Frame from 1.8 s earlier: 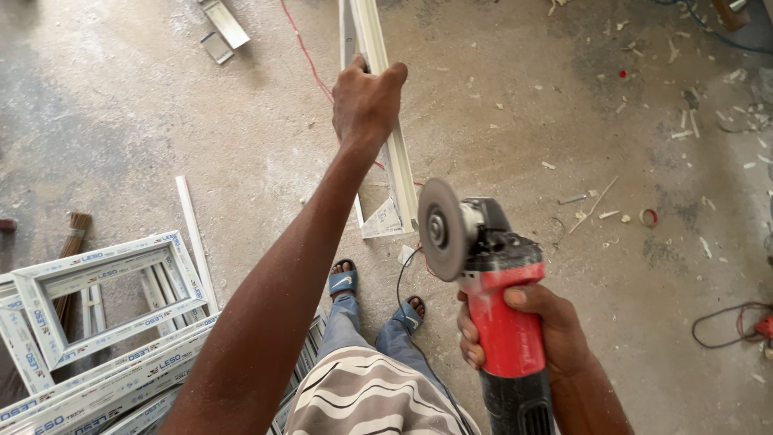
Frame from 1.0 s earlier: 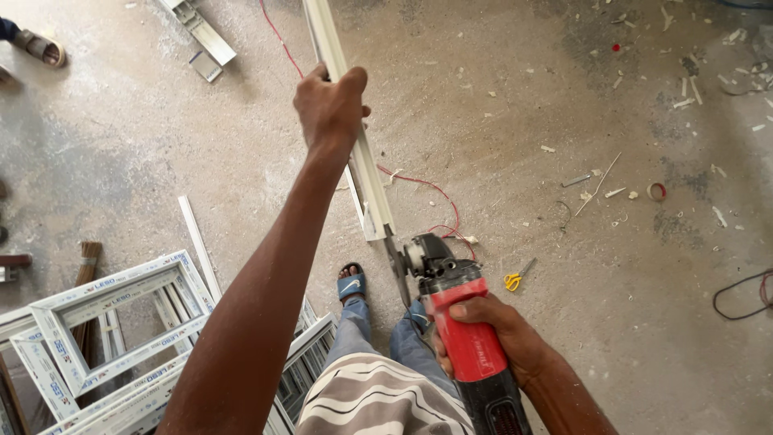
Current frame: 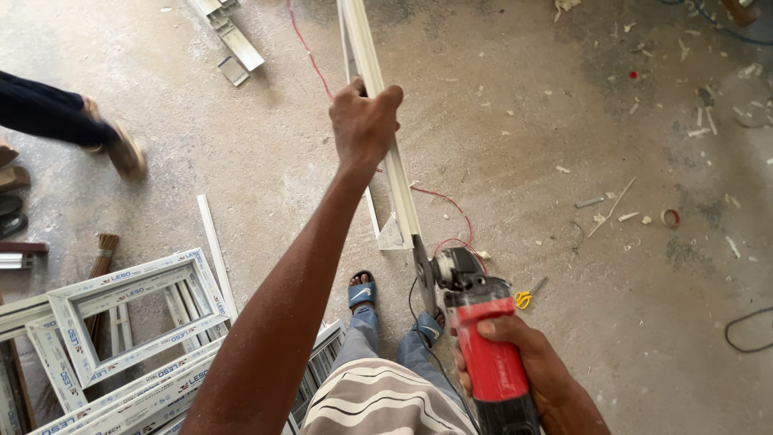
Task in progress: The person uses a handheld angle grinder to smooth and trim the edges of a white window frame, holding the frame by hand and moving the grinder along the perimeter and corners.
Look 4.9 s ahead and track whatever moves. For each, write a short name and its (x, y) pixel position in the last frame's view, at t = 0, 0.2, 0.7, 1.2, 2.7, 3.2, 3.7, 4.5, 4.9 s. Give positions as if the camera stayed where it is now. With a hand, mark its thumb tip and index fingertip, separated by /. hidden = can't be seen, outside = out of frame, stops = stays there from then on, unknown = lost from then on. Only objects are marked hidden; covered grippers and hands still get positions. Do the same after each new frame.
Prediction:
red and black angle grinder: (486, 329) (485, 326) (487, 326) (488, 305) hidden hidden hidden (670, 324) (672, 343)
white window frame: (380, 127) (381, 131) (382, 128) (378, 133) (362, 240) (386, 315) (404, 303) (392, 229) (375, 219)
left hand: (388, 99)/(373, 94) (390, 100)/(376, 96) (389, 100)/(368, 90) (392, 103)/(372, 98) (359, 250)/(352, 226) (376, 386)/(370, 381) (408, 359)/(400, 355) (375, 284)/(374, 271) (370, 296)/(365, 275)
right hand: (487, 326)/(456, 329) (486, 323)/(460, 330) (489, 326)/(464, 329) (490, 300)/(460, 302) unknown

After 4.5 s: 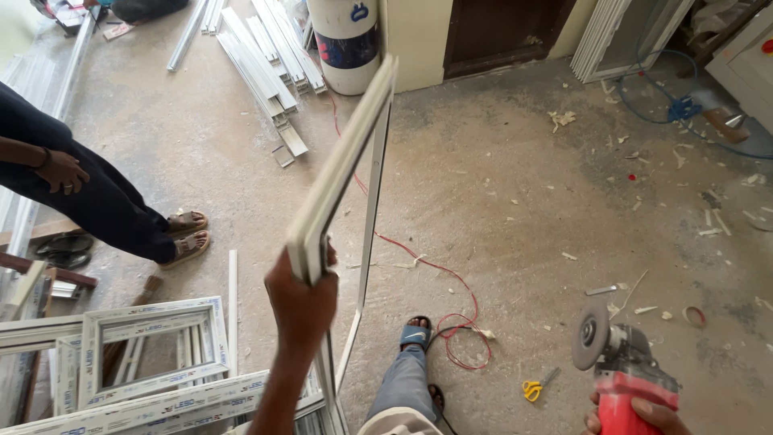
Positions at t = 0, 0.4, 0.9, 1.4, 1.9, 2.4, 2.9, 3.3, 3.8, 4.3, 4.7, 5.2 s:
red and black angle grinder: (628, 389) (629, 408) (566, 387) (567, 377) (474, 333) (366, 289) (356, 293) (359, 298) (359, 304) (362, 314) (368, 318) (424, 342)
white window frame: (344, 230) (338, 228) (335, 260) (335, 210) (328, 196) (326, 189) (330, 183) (331, 185) (333, 187) (337, 190) (335, 183) (340, 192)
left hand: (325, 272)/(326, 260) (324, 291)/(322, 270) (297, 309)/(331, 314) (349, 231)/(348, 233) (327, 192)/(314, 186) (335, 163)/(321, 182) (339, 162)/(326, 182) (340, 162)/(328, 182) (339, 162)/(328, 182) (341, 160)/(330, 179) (340, 154)/(331, 167) (359, 177)/(329, 150)
right hand: (639, 401)/(611, 381) (637, 414)/(610, 397) (574, 396)/(544, 387) (564, 381)/(541, 371) (463, 329)/(459, 329) (361, 280)/(355, 284) (352, 281)/(346, 283) (354, 288)/(348, 290) (352, 296)/(345, 295) (353, 305)/(349, 307) (361, 314)/(357, 312) (390, 347)/(417, 345)

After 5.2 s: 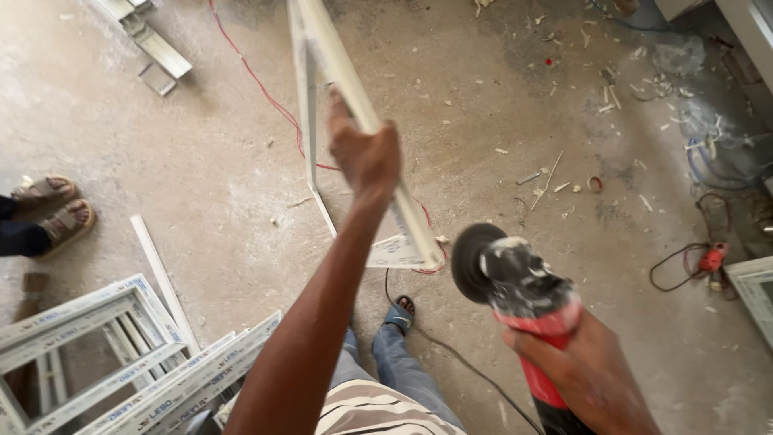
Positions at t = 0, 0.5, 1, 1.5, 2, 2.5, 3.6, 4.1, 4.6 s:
red and black angle grinder: (537, 320) (530, 333) (528, 344) (497, 334) (446, 333) (456, 320) (527, 309) (536, 309) (524, 310)
white window frame: (356, 151) (352, 158) (363, 153) (373, 153) (381, 143) (383, 140) (344, 180) stops
left hand: (381, 126)/(324, 90) (392, 126)/(331, 82) (395, 125)/(337, 82) (404, 121)/(345, 83) (406, 116)/(343, 81) (405, 126)/(341, 92) (352, 156)/(287, 112) (342, 159)/(285, 117) (340, 153)/(286, 112)
right hand: (505, 337)/(520, 320) (494, 344)/(517, 329) (499, 366)/(518, 341) (502, 321)/(496, 309) (457, 319)/(440, 304) (468, 309)/(449, 297) (542, 307)/(495, 325) (551, 310)/(504, 322) (539, 308)/(494, 321)

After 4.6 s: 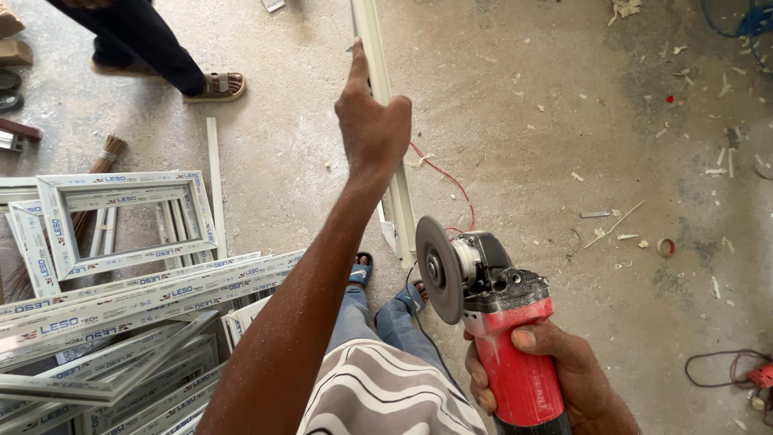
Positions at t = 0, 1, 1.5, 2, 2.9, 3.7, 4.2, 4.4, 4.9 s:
red and black angle grinder: (508, 331) (479, 343) (482, 342) (483, 338) (482, 339) (492, 347) (498, 319) (500, 341) (496, 337)
left hand: (389, 105)/(351, 44) (384, 95)/(347, 27) (383, 96)/(349, 31) (386, 98)/(348, 36) (395, 101)/(353, 35) (404, 100)/(360, 33) (404, 101)/(360, 41) (406, 100)/(362, 38) (404, 99)/(359, 34)
right hand: (523, 335)/(474, 330) (480, 345)/(461, 339) (483, 344)/(461, 340) (487, 339)/(464, 335) (487, 332)/(463, 339) (496, 349)/(468, 347) (502, 318)/(467, 316) (509, 344)/(473, 339) (501, 337)/(472, 336)

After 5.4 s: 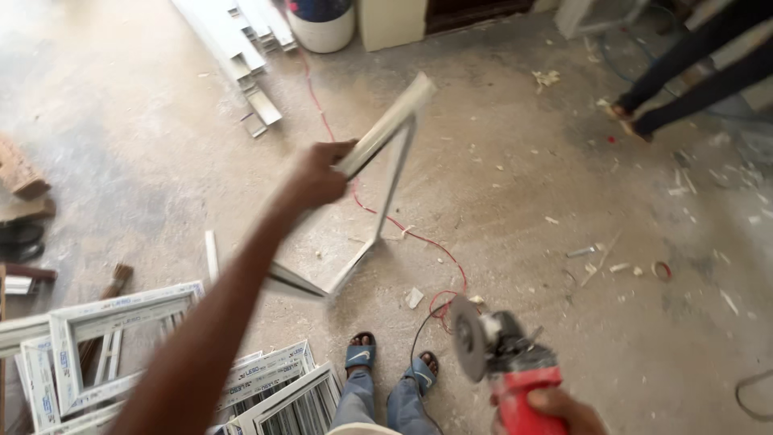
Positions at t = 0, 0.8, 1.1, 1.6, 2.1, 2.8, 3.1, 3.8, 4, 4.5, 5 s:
red and black angle grinder: (519, 375) (561, 339) (518, 317) (446, 298) (465, 295) (435, 295) (387, 286) (372, 290) (372, 289) (406, 296) (409, 261)
white window frame: (353, 199) (311, 177) (330, 142) (331, 140) (333, 140) (334, 145) (346, 138) (354, 143) (354, 144) (357, 147) (365, 139)
left hand: (347, 182)/(353, 146) (271, 124)/(264, 116) (336, 125)/(294, 77) (355, 123)/(319, 67) (358, 124)/(327, 67) (357, 122)/(349, 65) (358, 115)/(363, 66) (364, 114)/(375, 68) (363, 113)/(375, 69) (374, 97)/(377, 78) (389, 129)/(402, 120)
right hand: (539, 396)/(501, 393) (560, 346)/(539, 334) (501, 324)/(504, 314) (416, 302)/(451, 295) (434, 296)/(467, 306) (428, 282)/(439, 276) (399, 281)/(391, 273) (372, 279)/(372, 274) (372, 278)/(366, 275) (397, 287)/(411, 277) (381, 253)/(416, 266)

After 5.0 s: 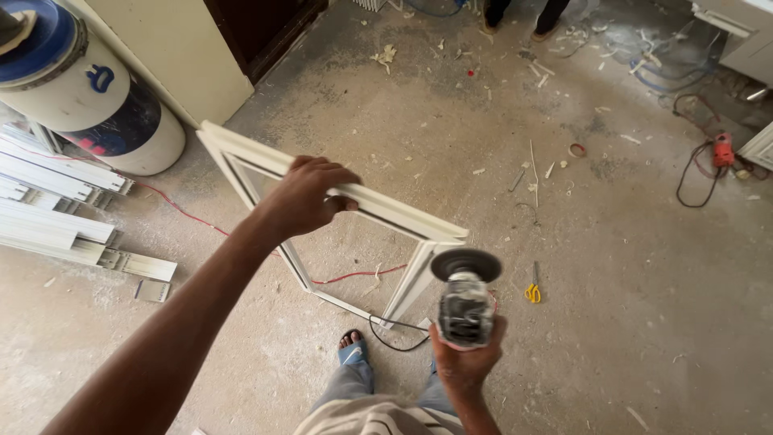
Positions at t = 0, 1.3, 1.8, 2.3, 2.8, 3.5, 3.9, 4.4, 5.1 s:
red and black angle grinder: (465, 308) (413, 277) (423, 279) (432, 277) (468, 289) (564, 219) (552, 263) (546, 281) (548, 285)
white window frame: (338, 230) (345, 221) (344, 221) (342, 221) (339, 224) (332, 232) (337, 259) stops
left hand: (355, 206)/(357, 188) (347, 190)/(378, 177) (349, 191)/(377, 177) (346, 192)/(375, 178) (341, 193)/(369, 180) (335, 196)/(289, 167) (316, 230)/(239, 224) (311, 224)/(236, 218) (305, 218)/(229, 215)
right hand: (436, 321)/(473, 307) (393, 293)/(428, 285) (400, 292)/(435, 286) (408, 290)/(444, 287) (435, 299)/(478, 295) (565, 202)/(534, 214) (556, 242)/(523, 276) (548, 273)/(517, 297) (552, 281)/(525, 301)

